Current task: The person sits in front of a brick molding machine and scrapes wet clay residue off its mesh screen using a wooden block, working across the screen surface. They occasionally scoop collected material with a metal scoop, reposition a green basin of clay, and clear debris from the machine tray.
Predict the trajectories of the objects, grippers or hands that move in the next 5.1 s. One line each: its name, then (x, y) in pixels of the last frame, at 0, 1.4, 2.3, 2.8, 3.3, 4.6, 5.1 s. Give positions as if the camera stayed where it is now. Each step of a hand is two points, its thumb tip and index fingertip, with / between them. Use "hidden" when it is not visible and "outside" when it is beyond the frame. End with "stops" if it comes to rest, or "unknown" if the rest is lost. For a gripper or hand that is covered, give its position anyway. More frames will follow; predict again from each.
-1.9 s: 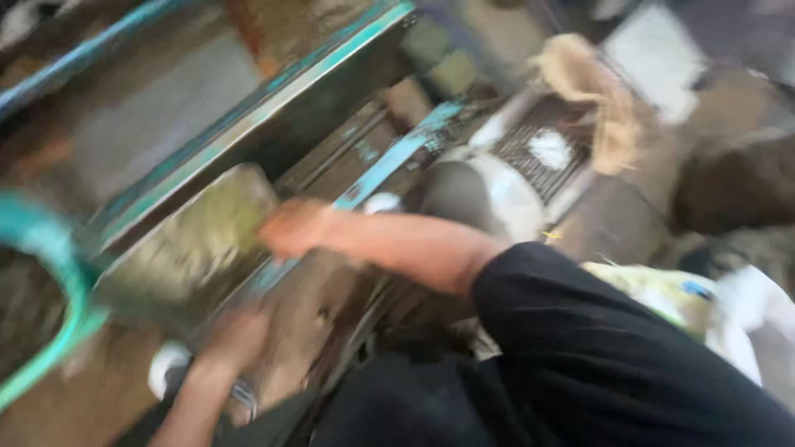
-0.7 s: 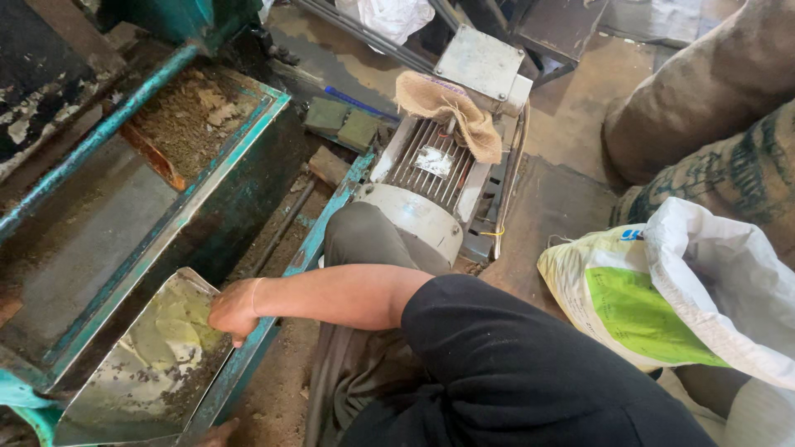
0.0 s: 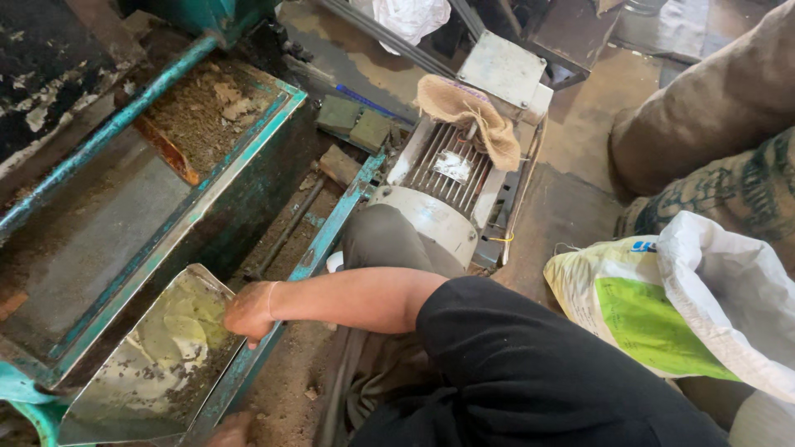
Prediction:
left hand: (257, 437)/(257, 403) (233, 389)/(242, 380) (239, 412)/(238, 395) (234, 414)/(239, 393) (230, 409)/(236, 384) (226, 418)/(235, 388) (227, 415)/(234, 398)
right hand: (250, 358)/(247, 334) (211, 339)/(200, 322) (201, 351)/(189, 334) stops

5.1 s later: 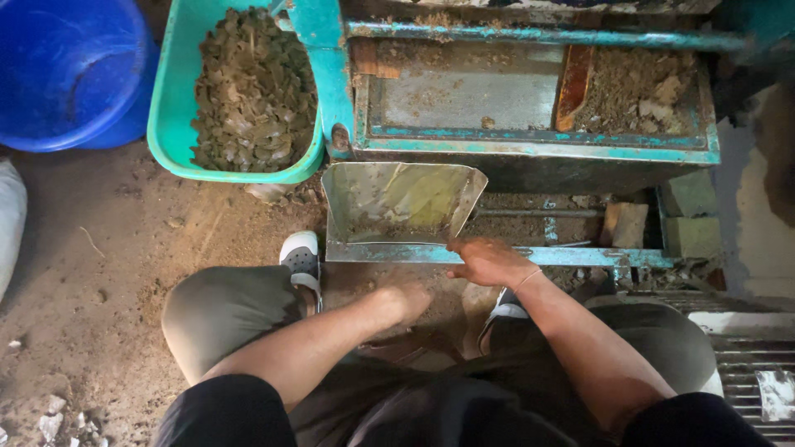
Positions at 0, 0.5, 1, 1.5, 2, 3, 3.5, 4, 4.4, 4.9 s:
left hand: (405, 314)/(415, 306) (406, 300)/(408, 295) (393, 314)/(400, 306) (390, 323)/(395, 315) (408, 319)/(412, 315) (419, 307)/(424, 301) (409, 310)/(412, 307) (401, 325)/(409, 319) (415, 317)/(419, 314) (428, 305)/(427, 305)
right hand: (450, 275)/(450, 248) (446, 278)/(444, 256) (443, 292)/(442, 260) (445, 295)/(451, 271) (443, 281)/(443, 256) (446, 270)/(446, 245) (450, 282)/(448, 259) (451, 289)/(454, 264) (450, 281)/(450, 255) (450, 274)/(448, 251)

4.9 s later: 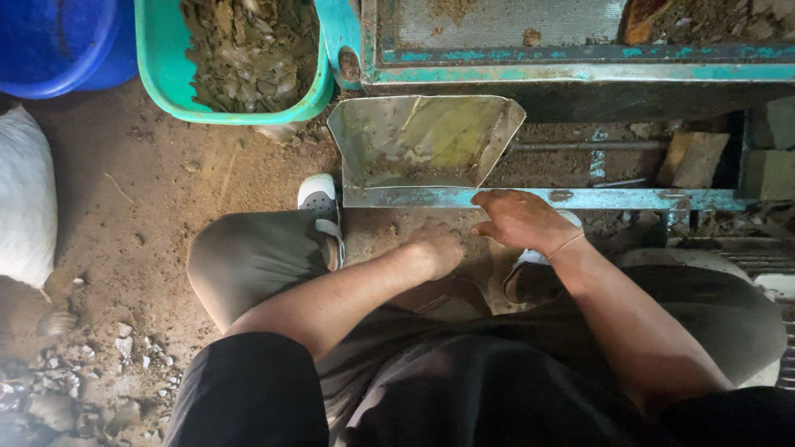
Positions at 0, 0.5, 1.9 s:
left hand: (450, 259)/(449, 257) (440, 267)/(443, 263) (421, 282)/(425, 277)
right hand: (475, 231)/(474, 203) (474, 240)/(477, 209) (477, 257)/(478, 222)

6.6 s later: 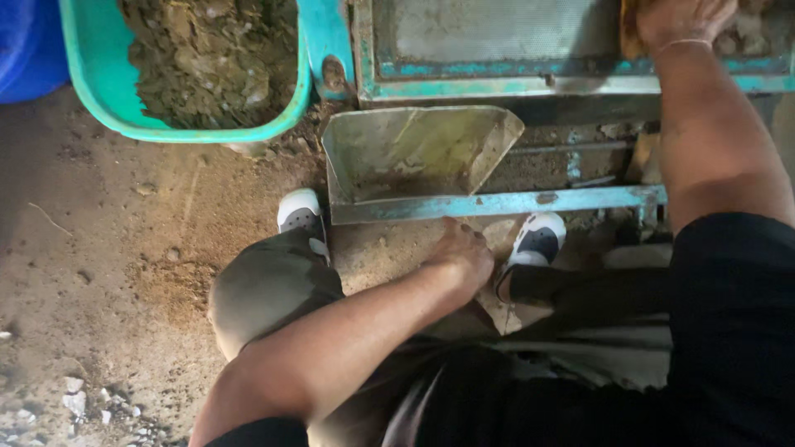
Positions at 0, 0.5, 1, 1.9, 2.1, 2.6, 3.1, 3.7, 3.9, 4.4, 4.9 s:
left hand: (466, 276)/(472, 260) (465, 279)/(469, 261) (461, 291)/(466, 274) (443, 280)/(445, 272) (443, 276)/(444, 270) (440, 269)/(441, 259) (447, 275)/(446, 270) (447, 275)/(447, 269) (449, 274)/(450, 267) stops

